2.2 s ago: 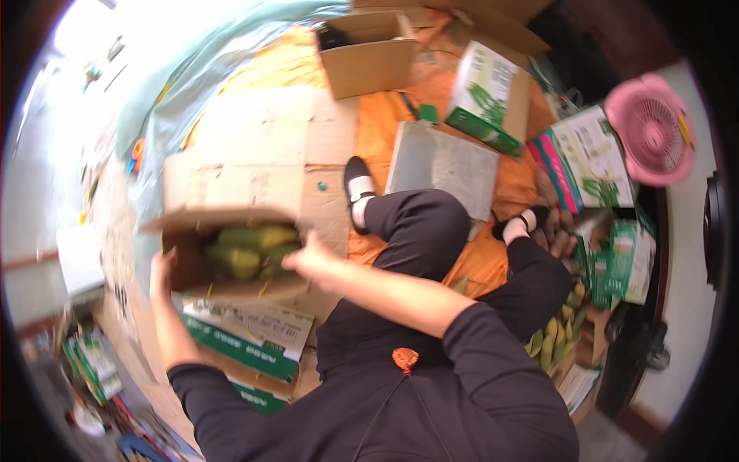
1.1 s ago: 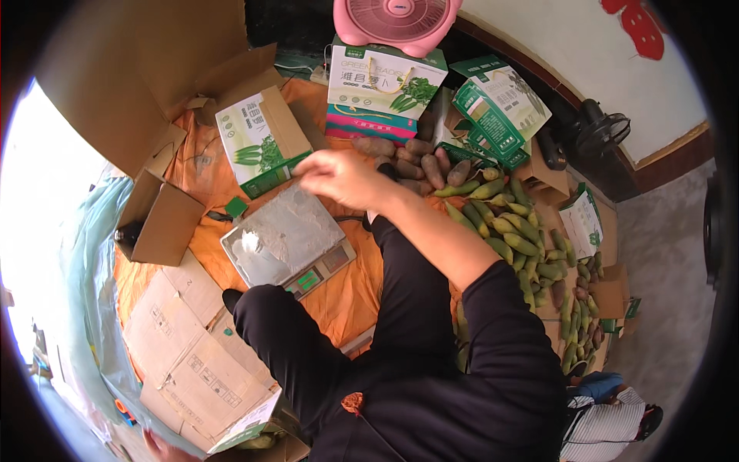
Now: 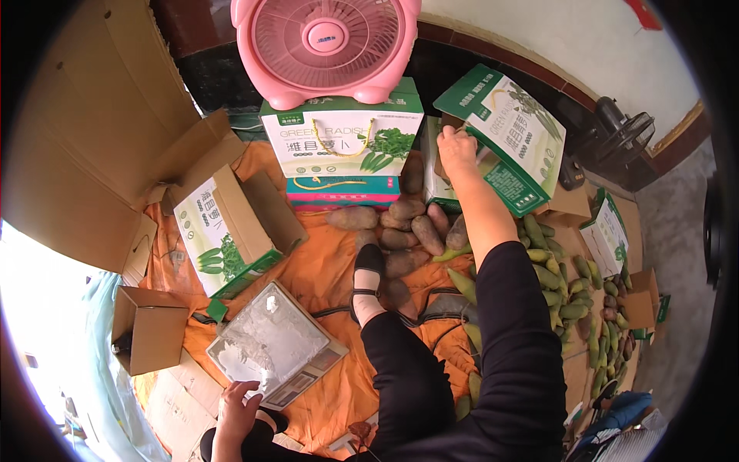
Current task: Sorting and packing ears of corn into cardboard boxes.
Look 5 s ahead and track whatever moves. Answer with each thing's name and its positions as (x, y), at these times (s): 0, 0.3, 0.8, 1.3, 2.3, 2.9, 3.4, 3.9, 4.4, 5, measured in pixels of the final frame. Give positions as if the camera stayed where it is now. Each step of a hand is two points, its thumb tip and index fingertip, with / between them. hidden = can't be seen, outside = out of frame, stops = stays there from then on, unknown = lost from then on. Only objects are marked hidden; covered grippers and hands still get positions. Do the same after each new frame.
green and white cardboard box with yellow handles: (508, 136) (516, 144) (564, 190) (536, 311) outside (242, 390) (257, 386) (264, 382) (250, 385) (233, 397)
long green vegetable: hidden hidden hidden hidden hidden hidden (473, 384) (476, 382) (473, 379) (448, 310)
left hand: (259, 398)/(257, 387) (258, 396)/(255, 385) (249, 395)/(247, 385) (246, 404)/(243, 392) (219, 416)/(215, 408) (243, 411)/(237, 399) (243, 410)/(238, 402) (241, 411)/(236, 402) (244, 412)/(238, 403) (259, 413)/(259, 409)
right hand: (448, 147)/(448, 139) (486, 174)/(486, 174) (581, 211)/(586, 207) (643, 219)/(643, 220) (370, 410)/(322, 396) (462, 352)/(459, 346) (473, 401)/(474, 402) (472, 403)/(487, 387) (470, 402)/(488, 383) (453, 352)/(454, 306)

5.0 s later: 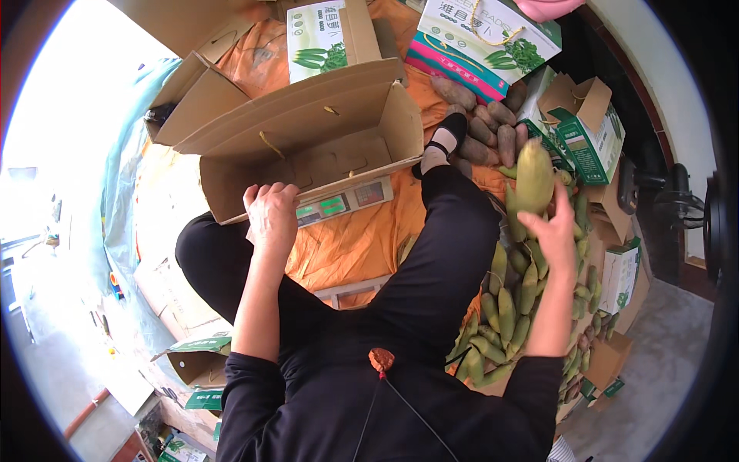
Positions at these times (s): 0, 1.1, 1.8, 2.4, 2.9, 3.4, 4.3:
green and white cardboard box with yellow handles: (303, 144) (298, 132) (297, 141) (299, 140) (309, 142) (281, 146) (301, 132)
long green vegetable: (533, 177) hidden hidden (347, 171) stops
long green vegetable: hidden hidden (498, 296) (495, 301) (539, 213) (328, 120) (360, 146)
left hand: (293, 201)/(296, 197) (281, 198)/(280, 189) (267, 199)/(263, 190) (280, 202)/(280, 197) (288, 201)/(292, 196) (285, 201)/(288, 201) (278, 199)/(277, 193)
right hand: (524, 214)/(542, 174) (322, 159)/(316, 131) (500, 301)/(510, 289) (491, 310)/(504, 299) (537, 221)/(556, 202) (337, 150)/(327, 95) (472, 116)/(470, 105)

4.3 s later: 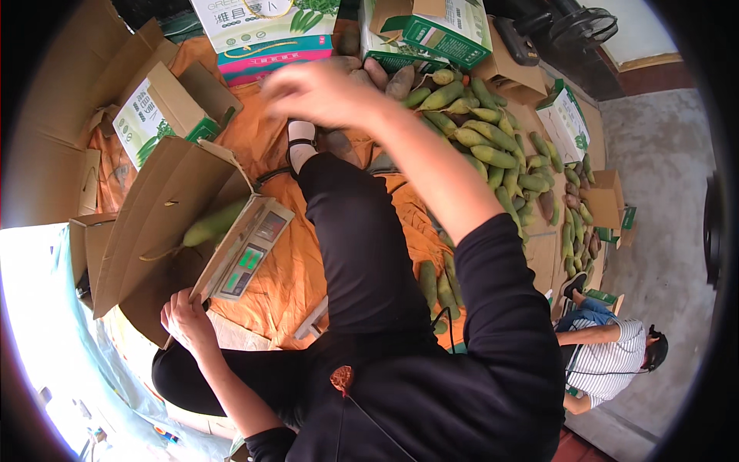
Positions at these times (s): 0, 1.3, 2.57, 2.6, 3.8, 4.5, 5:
green and white cardboard box with yellow handles: (171, 231) (174, 239) (181, 217) (175, 218) (176, 231) (177, 233) (178, 237)
long green vegetable: hidden (477, 201) (147, 275) (147, 282) hidden (208, 262) (208, 262)
long green vegetable: hidden hidden hidden hidden (446, 290) (436, 236) (419, 170)
left hand: (194, 297)/(190, 293) (197, 301)/(195, 299) (202, 287)/(199, 284) (202, 285)/(199, 281) (191, 293)/(184, 290) (199, 299)/(196, 295) (203, 295)/(202, 290)
right hand: (269, 113)/(266, 101) (476, 173)/(473, 183) (119, 275)/(130, 281) (123, 285)/(134, 287) (437, 279)/(437, 266) (414, 287)/(423, 272) (411, 184)/(420, 155)

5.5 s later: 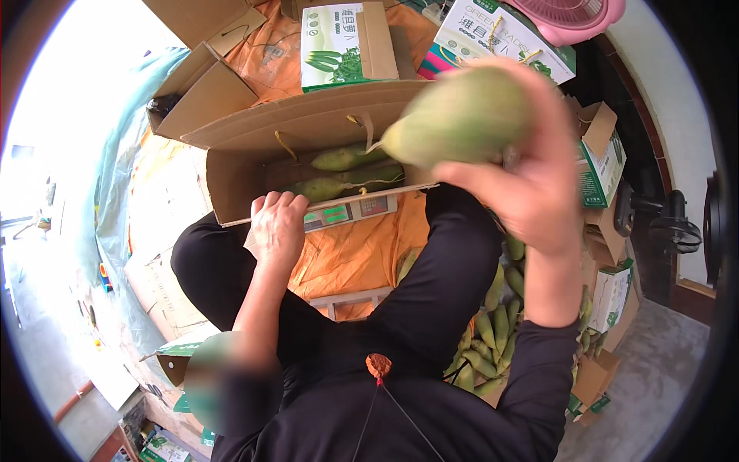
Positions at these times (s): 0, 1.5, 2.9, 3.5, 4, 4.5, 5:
long green vegetable: (462, 118) hidden (300, 167) stops
long green vegetable: hidden (481, 331) (482, 327) (554, 203) (333, 153) (353, 177) (353, 177)
left hand: (302, 210)/(303, 207) (286, 198)/(282, 189) (296, 209)/(296, 203) (302, 208)/(301, 204) (300, 206)/(299, 202) (294, 205)/(292, 198) (289, 208)/(288, 203)
right hand: (441, 170)/(470, 65) (469, 332)/(473, 329) (484, 346)/(492, 336) (600, 237)/(612, 207) (355, 170)/(353, 139) (523, 220)/(527, 208) (495, 281)/(504, 274)

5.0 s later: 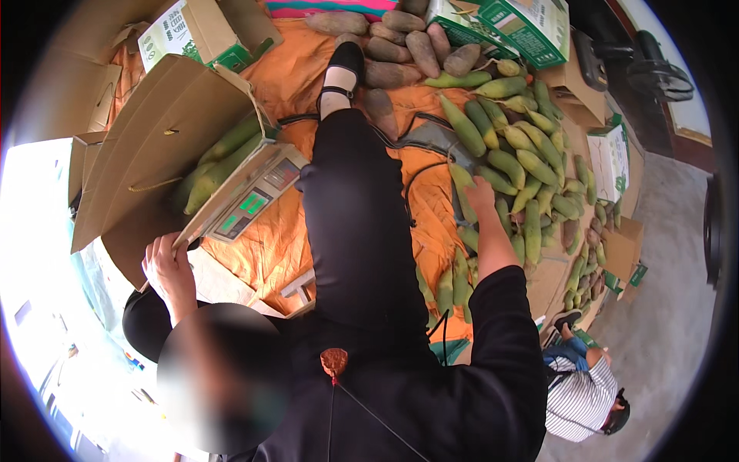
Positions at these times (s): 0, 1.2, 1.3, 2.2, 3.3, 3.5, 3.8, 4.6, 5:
green and white cardboard box with yellow handles: (179, 162) (170, 167) (171, 169) (163, 182) (171, 173) (171, 173) (171, 173) (168, 169) (172, 165)
long green vegetable: (464, 191) hidden hidden (154, 162) (181, 196) stops
left hand: (180, 241)/(177, 237) (183, 241)/(180, 237) (184, 242)/(182, 237) (183, 239)/(185, 239) (176, 250)/(157, 232) (178, 250)/(158, 230) (174, 256)/(155, 236) (176, 255)/(165, 248) (178, 247)/(174, 246)
right hand: (465, 187)/(473, 175) (441, 200)/(448, 186) (448, 195)/(455, 178) (131, 164)/(139, 132) (426, 193)/(424, 186) (416, 202)/(413, 199) (407, 216)/(405, 214) (407, 198)/(413, 178) (415, 195)/(418, 179)

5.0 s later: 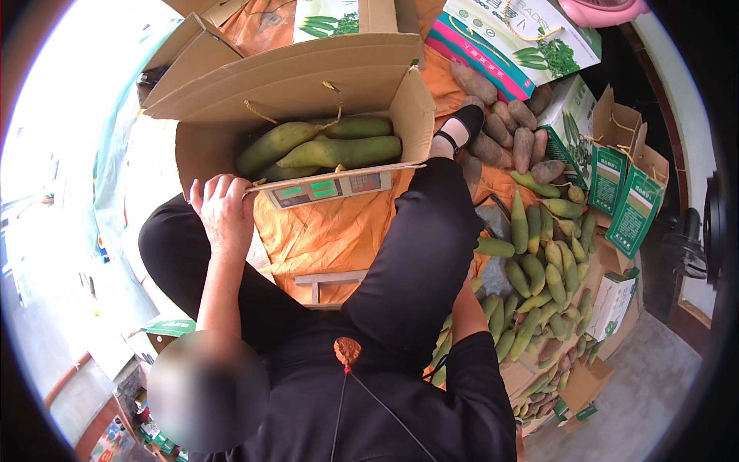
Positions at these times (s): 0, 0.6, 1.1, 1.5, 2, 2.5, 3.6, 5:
green and white cardboard box with yellow handles: (300, 115) (287, 117) (287, 116) (283, 118) (281, 125) (281, 125) (301, 115) (178, 322)
long green vegetable: hidden (591, 158) (325, 126) (333, 120) stops
left hand: (250, 190)/(247, 187) (250, 190)/(246, 185) (254, 189)/(249, 183) (254, 189)/(251, 183) (256, 188)/(244, 167) (253, 187)/(241, 170) (212, 154)/(205, 163) (160, 359)/(160, 364)
right hand: (450, 257)/(459, 245) (605, 187)/(607, 149) (315, 122)/(320, 121) (393, 149)/(390, 124) (429, 173)/(428, 157) (441, 164)/(438, 148) (416, 105)/(437, 105) (199, 290)/(199, 283)

